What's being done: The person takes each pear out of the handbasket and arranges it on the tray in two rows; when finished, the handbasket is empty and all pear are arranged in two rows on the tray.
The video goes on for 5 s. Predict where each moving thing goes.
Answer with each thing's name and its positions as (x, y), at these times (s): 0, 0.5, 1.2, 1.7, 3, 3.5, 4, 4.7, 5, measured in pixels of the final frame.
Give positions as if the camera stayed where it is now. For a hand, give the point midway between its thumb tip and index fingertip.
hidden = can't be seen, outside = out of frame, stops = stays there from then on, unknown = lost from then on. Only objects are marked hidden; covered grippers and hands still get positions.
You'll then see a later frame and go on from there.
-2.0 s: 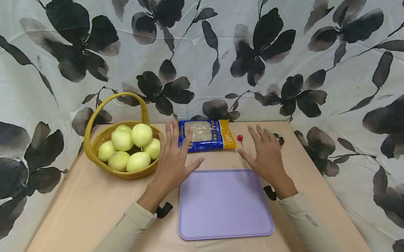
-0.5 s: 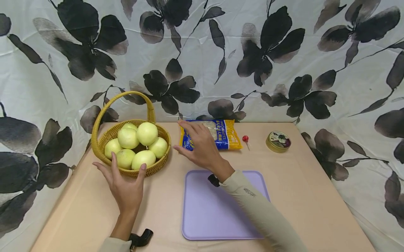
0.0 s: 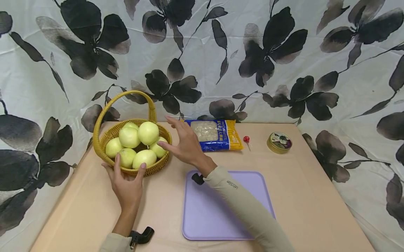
pale green pear: (148, 133) (148, 133) (148, 132) (151, 132) (198, 174) (195, 179) (193, 186) stops
right hand: (160, 130) (149, 128) (143, 130) (147, 129) (194, 172) (192, 177) (193, 167) (161, 142) (143, 137)

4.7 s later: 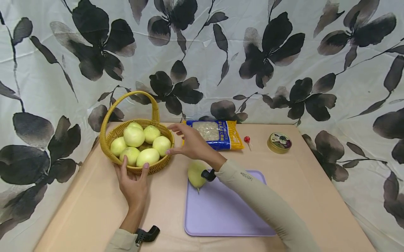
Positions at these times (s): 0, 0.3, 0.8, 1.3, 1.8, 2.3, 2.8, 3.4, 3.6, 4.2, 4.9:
pale green pear: (134, 136) (134, 136) (134, 136) (133, 135) (132, 136) (137, 136) (150, 141) (179, 150) (193, 157) (220, 174) (217, 178)
right hand: (164, 140) (147, 135) (134, 127) (126, 131) (125, 135) (130, 134) (144, 138) (176, 148) (192, 154) (219, 169) (216, 172)

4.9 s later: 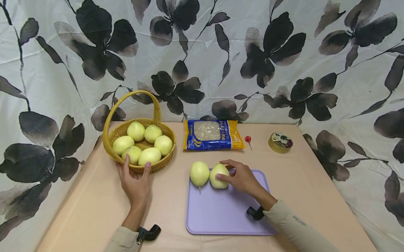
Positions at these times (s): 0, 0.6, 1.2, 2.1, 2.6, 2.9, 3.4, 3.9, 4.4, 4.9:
pale green pear: (153, 134) (153, 134) (153, 134) (153, 134) (152, 133) (151, 134) (151, 134) (150, 134) (150, 129) (154, 125)
right hand: (217, 171) (213, 156) (177, 146) (147, 127) (145, 128) (145, 131) (147, 132) (147, 134) (146, 127) (151, 125)

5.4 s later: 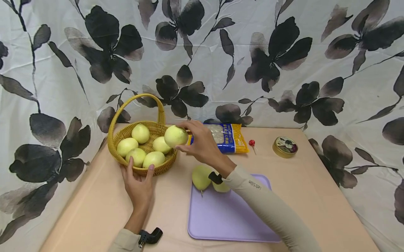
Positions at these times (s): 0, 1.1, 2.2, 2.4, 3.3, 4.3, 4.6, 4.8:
pale green pear: (176, 137) (240, 164) (240, 177) stops
right hand: (174, 137) (242, 165) (240, 173) (235, 166) (174, 139) (158, 145) stops

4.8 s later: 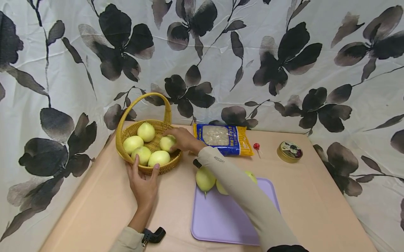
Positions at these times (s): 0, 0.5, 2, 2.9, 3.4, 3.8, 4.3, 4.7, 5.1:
pale green pear: (168, 143) (171, 137) (247, 156) (268, 180) (267, 184) stops
right hand: (164, 144) (167, 137) (246, 156) (267, 180) (267, 184) (260, 171) (225, 156) (194, 152) (171, 153)

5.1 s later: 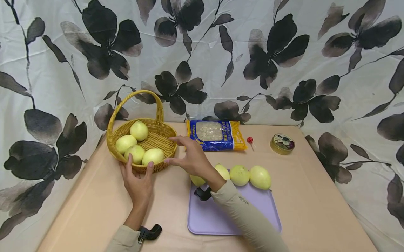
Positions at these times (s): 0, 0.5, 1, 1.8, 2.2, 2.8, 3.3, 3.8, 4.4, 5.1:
pale green pear: (153, 157) (153, 157) (151, 156) (153, 151) (157, 151) (180, 169) (197, 190) (201, 206) stops
right hand: (164, 150) (148, 149) (145, 155) (145, 150) (150, 150) (173, 169) (190, 192) (195, 210) stops

